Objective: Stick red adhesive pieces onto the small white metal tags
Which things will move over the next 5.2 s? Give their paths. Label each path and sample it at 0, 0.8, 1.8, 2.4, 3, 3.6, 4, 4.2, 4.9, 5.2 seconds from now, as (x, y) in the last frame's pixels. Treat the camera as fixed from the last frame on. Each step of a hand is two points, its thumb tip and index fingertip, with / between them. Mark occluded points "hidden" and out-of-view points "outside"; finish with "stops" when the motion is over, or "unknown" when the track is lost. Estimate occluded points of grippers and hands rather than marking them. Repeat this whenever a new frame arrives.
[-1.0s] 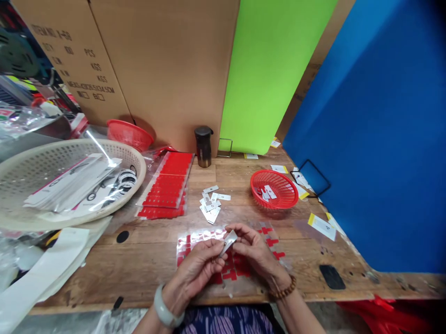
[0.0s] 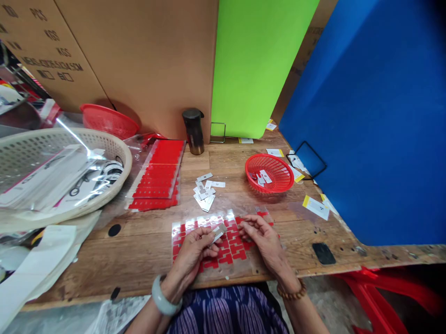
small white metal tag: (218, 232) (219, 222) (217, 222) (216, 231) (216, 237) stops
red adhesive piece: hidden hidden (230, 231) (228, 231) (223, 238) stops
left hand: (219, 233)/(215, 236) (222, 222)/(217, 222) (222, 223)/(218, 221) (221, 237)/(216, 226) (220, 245)/(218, 230) (222, 246)/(220, 230) (221, 245)/(218, 230) (223, 245)/(219, 229) (222, 235)/(218, 229) (223, 238)/(217, 230)
right hand: (244, 226)/(242, 219) (239, 226)/(235, 230) (236, 233)/(236, 239) (234, 229)/(237, 231) (230, 235)/(230, 239) (231, 236)/(231, 239) (231, 235)/(230, 239) (231, 234)/(230, 239) (228, 237)/(227, 242) (230, 234)/(228, 236)

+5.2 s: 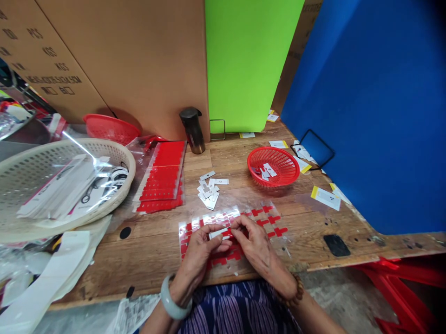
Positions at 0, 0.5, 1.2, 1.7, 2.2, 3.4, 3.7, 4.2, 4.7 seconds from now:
small white metal tag: hidden hidden hidden hidden hidden (201, 182) (208, 173) (225, 214) (237, 230)
left hand: (229, 235)/(223, 227) (230, 235)/(223, 227) (226, 239)/(220, 231) (231, 239)/(224, 233) (228, 236)/(224, 229) (223, 229)/(222, 226) (220, 222)/(219, 222) (229, 221)/(226, 221) (240, 233)/(239, 235)
right hand: (236, 231)/(233, 233) (236, 231)/(232, 235) (240, 222)/(239, 213) (227, 232)/(231, 238) (227, 236)/(230, 236) (203, 181)/(202, 183) (211, 171)/(206, 165) (230, 214)/(228, 205) (242, 220)/(238, 217)

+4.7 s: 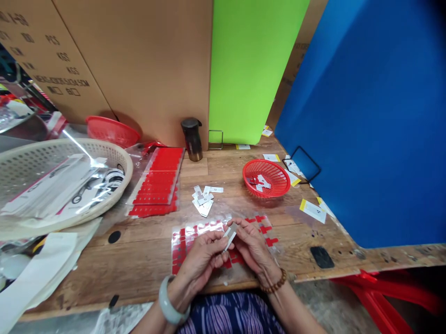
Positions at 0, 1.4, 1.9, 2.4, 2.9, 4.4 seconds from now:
small white metal tag: (229, 237) (230, 231) (229, 232) (229, 232) (225, 238) (221, 245)
red adhesive piece: hidden hidden (242, 247) (244, 253) (237, 243) (226, 245)
left hand: (232, 239)/(231, 242) (234, 235)/(231, 229) (233, 235)/(229, 230) (233, 235)/(230, 230) (230, 247)/(228, 235) (227, 254)/(226, 238)
right hand: (234, 228)/(231, 225) (249, 246)/(245, 249) (249, 247)/(243, 246) (251, 254)/(251, 261) (243, 243)/(245, 246) (234, 242)/(233, 244)

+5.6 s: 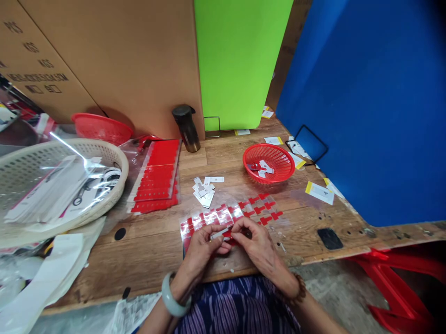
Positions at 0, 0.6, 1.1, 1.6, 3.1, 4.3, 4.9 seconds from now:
small white metal tag: hidden hidden (215, 179) (215, 179) (217, 185) (230, 231) (218, 217)
left hand: (229, 235)/(226, 228) (230, 237)/(226, 229) (231, 238)/(227, 229) (231, 234)/(229, 229) (218, 226)/(218, 223) (235, 235)/(233, 239) (225, 221)/(222, 223)
right hand: (234, 233)/(233, 236) (235, 230)/(233, 231) (238, 226)/(235, 211) (229, 225)/(232, 233) (224, 184)/(225, 184) (234, 229)/(231, 225) (249, 221)/(246, 222)

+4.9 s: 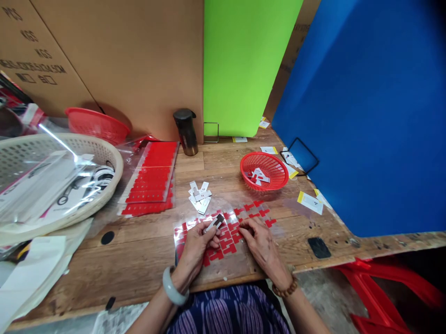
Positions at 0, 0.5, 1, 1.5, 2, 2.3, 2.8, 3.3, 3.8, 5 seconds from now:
small white metal tag: (215, 224) (222, 222) (224, 220) (223, 220) (220, 233) (220, 236) (222, 236) (223, 237) (222, 236) (218, 235)
red adhesive piece: hidden hidden (236, 232) (239, 239) (230, 232) (227, 236) (227, 237) (227, 236) (226, 235) (223, 237)
left hand: (221, 228)/(218, 229) (226, 223)/(224, 223) (228, 222)/(226, 220) (227, 222)/(224, 220) (224, 241)/(220, 230) (226, 244)/(224, 232) (227, 245)/(225, 232) (227, 244)/(226, 232) (227, 244)/(225, 231) (225, 237)/(221, 231)
right hand: (244, 228)/(241, 229) (242, 230)/(238, 230) (241, 229)/(238, 231) (244, 239)/(247, 243) (236, 230)/(238, 231) (233, 234)/(234, 236) (233, 233)/(234, 236) (233, 233)/(235, 236) (233, 234)/(234, 236) (231, 237)/(231, 241)

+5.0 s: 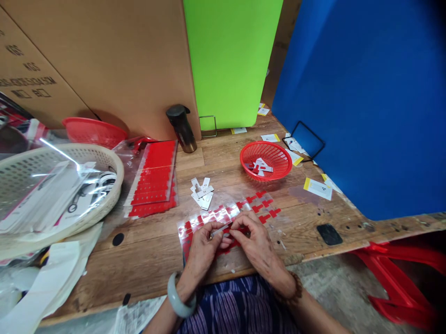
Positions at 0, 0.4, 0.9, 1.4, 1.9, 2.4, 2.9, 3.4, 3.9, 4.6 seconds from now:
small white metal tag: hidden hidden hidden hidden hidden hidden (199, 193) (201, 191) (216, 229) (213, 218)
left hand: (229, 231)/(225, 226) (229, 232)/(225, 226) (231, 231)/(227, 226) (229, 232)/(223, 227) (226, 231)/(225, 229) (219, 231)/(219, 226) (217, 233)/(216, 226) (219, 235)/(217, 227) (218, 226)/(218, 227) (216, 218)/(213, 217)
right hand: (234, 230)/(234, 234) (235, 227)/(233, 229) (236, 226)/(234, 229) (235, 222)/(235, 214) (226, 226)/(229, 231) (225, 227)/(233, 230) (212, 191)/(213, 191) (215, 190)/(209, 194) (222, 222)/(216, 227) (234, 208)/(229, 208)

